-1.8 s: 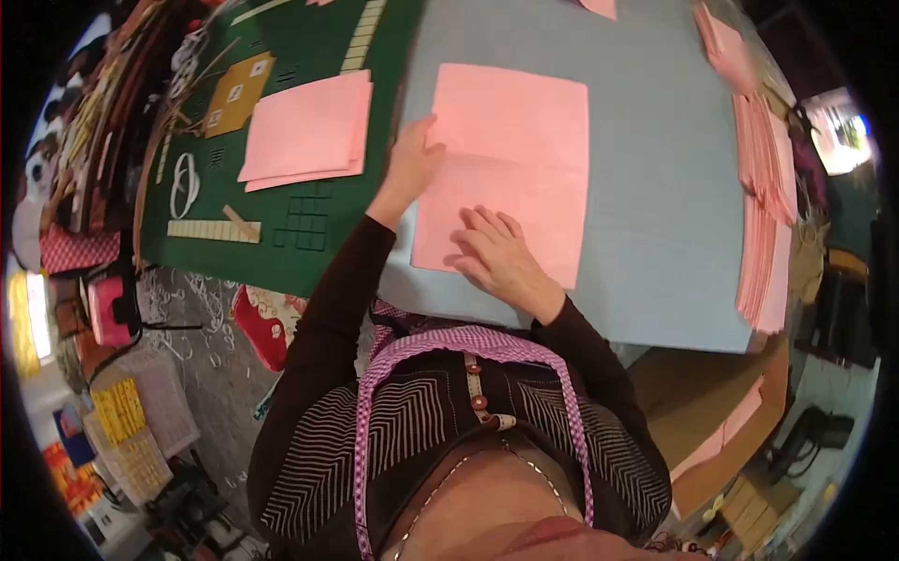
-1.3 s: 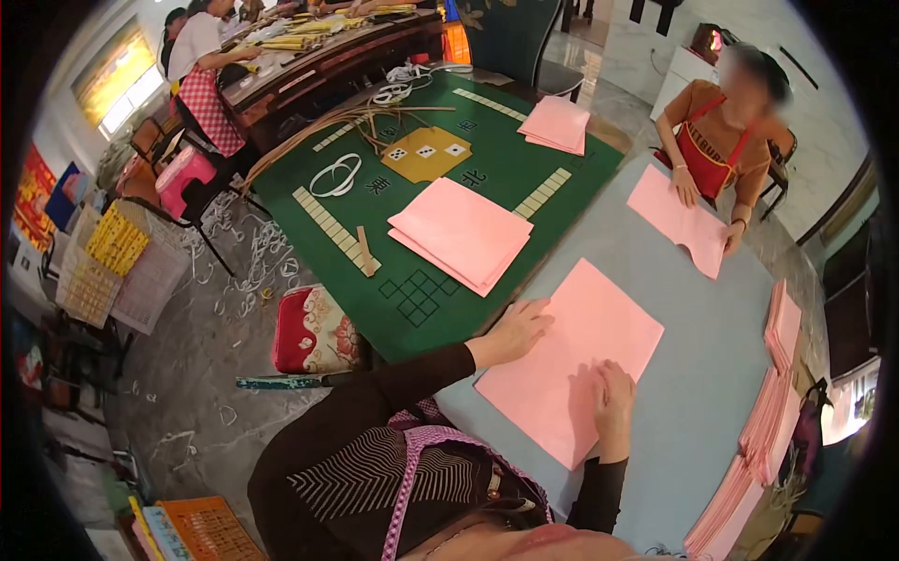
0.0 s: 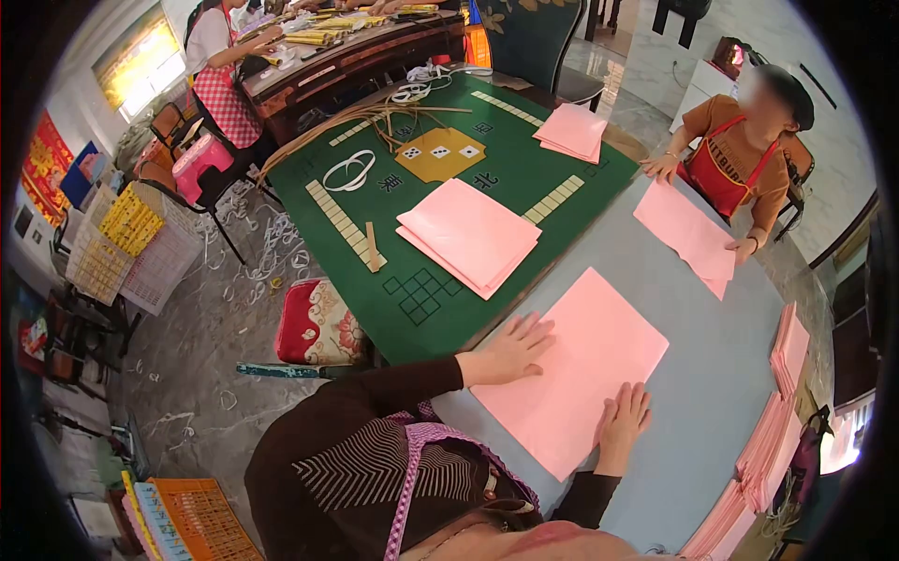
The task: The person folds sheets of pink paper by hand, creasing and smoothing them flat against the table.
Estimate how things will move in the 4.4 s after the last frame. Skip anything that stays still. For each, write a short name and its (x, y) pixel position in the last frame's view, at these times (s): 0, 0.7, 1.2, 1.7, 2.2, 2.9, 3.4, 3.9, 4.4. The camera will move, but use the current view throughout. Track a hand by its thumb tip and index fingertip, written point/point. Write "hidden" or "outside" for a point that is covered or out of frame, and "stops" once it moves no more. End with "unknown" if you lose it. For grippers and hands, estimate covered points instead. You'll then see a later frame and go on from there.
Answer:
left hand: (538, 373)/(551, 337) (488, 431)/(514, 390) (487, 430)/(513, 389) (487, 428)/(512, 389) (492, 427)/(512, 388) (491, 428)/(513, 389) (493, 427)/(514, 388) (492, 426)/(512, 387) (512, 432)/(534, 387)

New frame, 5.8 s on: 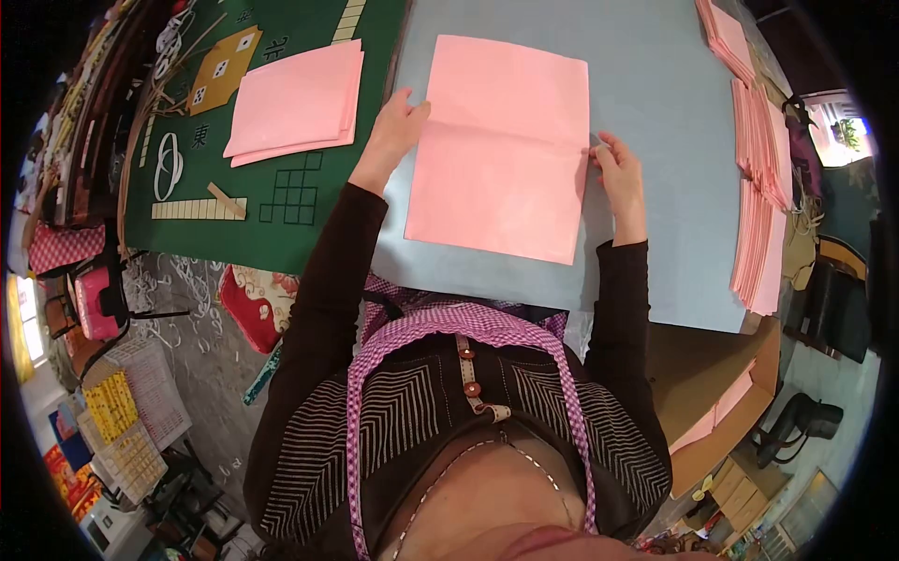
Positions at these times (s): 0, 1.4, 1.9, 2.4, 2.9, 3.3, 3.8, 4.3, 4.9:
pink paper sheet: (503, 143) (528, 127) (540, 105) (551, 80) (533, 143) (530, 145) (527, 145) (523, 138) (508, 138)
left hand: (427, 104)/(403, 90) (427, 74)/(436, 63) (434, 37)/(444, 33) (447, 82)/(456, 72) (440, 189)/(455, 168) (449, 197)/(451, 176) (448, 203)/(452, 178) (446, 206)/(442, 180) (450, 218)/(436, 182)
right hand: (600, 145)/(600, 133) (644, 139)/(645, 128) (669, 98)/(666, 93) (654, 121)/(656, 110) (602, 213)/(602, 204) (595, 216)/(599, 204) (583, 180)/(601, 143) (508, 187)/(516, 136) (542, 206)/(561, 160)

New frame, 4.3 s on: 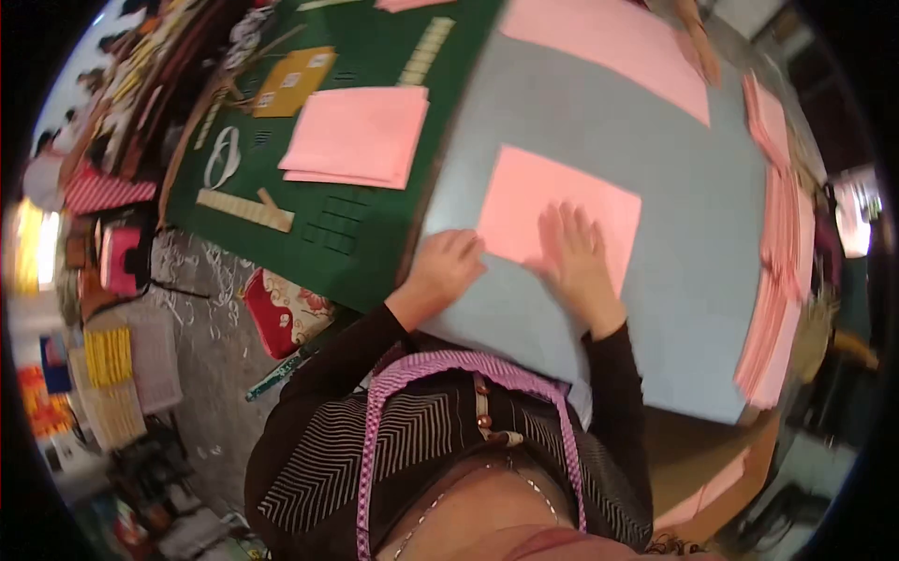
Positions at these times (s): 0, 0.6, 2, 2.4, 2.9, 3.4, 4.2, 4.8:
left hand: (476, 267)/(477, 242) (478, 279)/(471, 244) (506, 227)/(499, 182) (500, 220)/(494, 182) (498, 206)/(483, 162) (495, 178)/(468, 133) (500, 193)/(485, 158) (501, 196)/(493, 162)
right hand: (535, 260)/(552, 213) (564, 281)/(589, 241) (606, 241)/(621, 214) (615, 238)/(629, 216) (625, 233)/(645, 212) (629, 234)/(646, 213) (622, 234)/(642, 215) (618, 234)/(639, 216)

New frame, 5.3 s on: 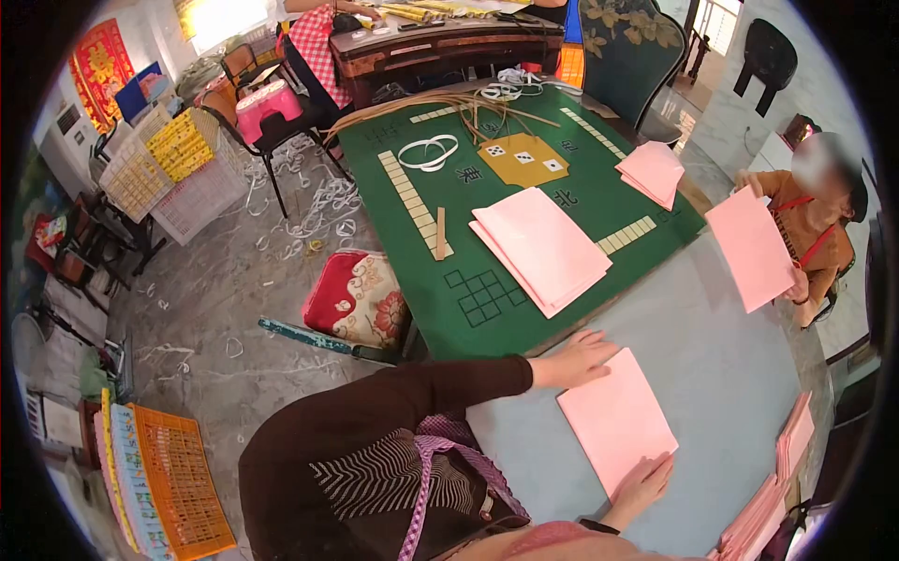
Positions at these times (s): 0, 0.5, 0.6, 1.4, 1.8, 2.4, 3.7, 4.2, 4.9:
left hand: (604, 374)/(613, 350) (408, 373)/(409, 366) (417, 375)/(417, 368) (443, 370)/(454, 353) (415, 378)/(415, 375) (554, 417)/(580, 406) (560, 418)/(589, 398) (570, 413)/(594, 384) (606, 383)/(625, 351)
right hand: (649, 461)/(672, 458) (649, 463)/(668, 456) (647, 463)/(669, 455) (648, 462)/(668, 454) (647, 462)/(666, 453) (647, 461)/(667, 453) (626, 459)/(655, 445) (628, 460)/(658, 448) (637, 461)/(662, 449)

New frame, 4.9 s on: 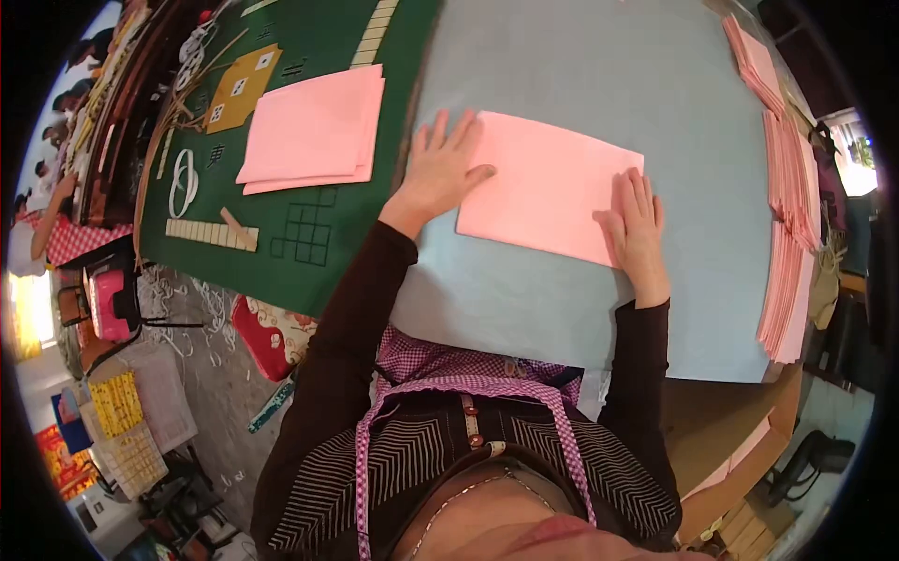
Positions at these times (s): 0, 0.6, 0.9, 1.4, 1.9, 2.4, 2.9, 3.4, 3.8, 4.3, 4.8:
left hand: (490, 170)/(475, 122) (493, 167)/(479, 118) (496, 169)/(476, 117) (495, 170)/(477, 122) (495, 169)/(478, 123) (495, 169)/(477, 122) (486, 277)/(484, 225) (500, 295)/(496, 246) stops
right hand: (609, 211)/(624, 176) (629, 184)/(641, 160) (625, 188)/(638, 162) (626, 188)/(637, 161) (625, 188)/(636, 162) (626, 188)/(636, 160) (625, 187)/(637, 161) (605, 186)/(612, 148) (475, 234)/(453, 193) (508, 157)/(511, 117) (594, 189)/(606, 149)

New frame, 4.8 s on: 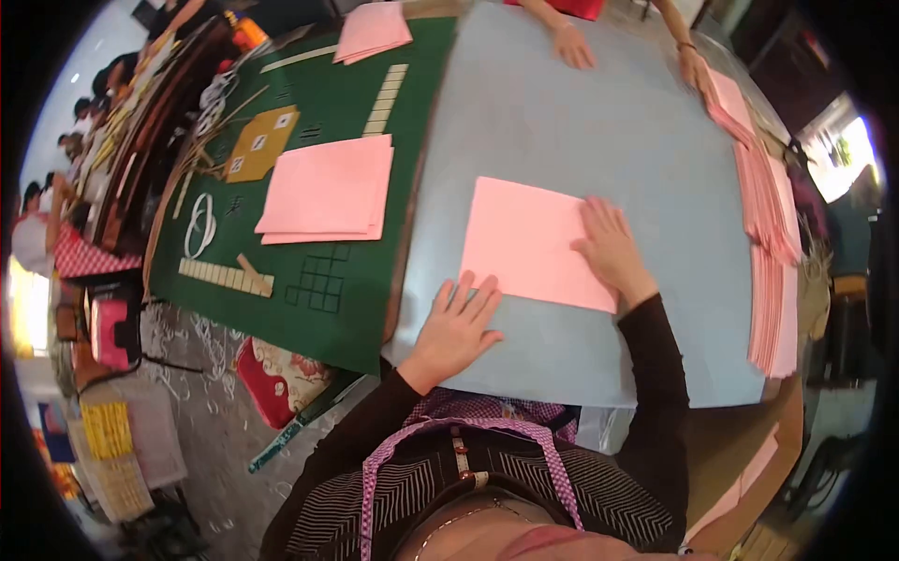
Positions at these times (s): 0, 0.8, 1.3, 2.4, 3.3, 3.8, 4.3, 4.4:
pink paper sheet: (539, 244) (537, 241) (531, 237) (530, 228) (530, 227) (542, 226) (546, 229) (551, 232)
left hand: (497, 338)/(496, 292) (489, 332)/(477, 279) (126, 118)/(109, 121) (276, 257)/(183, 243) (501, 274)/(505, 255) (496, 276)/(505, 263) (476, 259)/(488, 242) (474, 254)/(482, 238)
right hand: (576, 241)/(585, 204) (572, 314)/(570, 282) (570, 304)/(566, 281) (567, 296)/(566, 271) (566, 288)/(565, 276) (602, 296)/(594, 278) (609, 301)/(602, 281) (613, 306)/(604, 285)

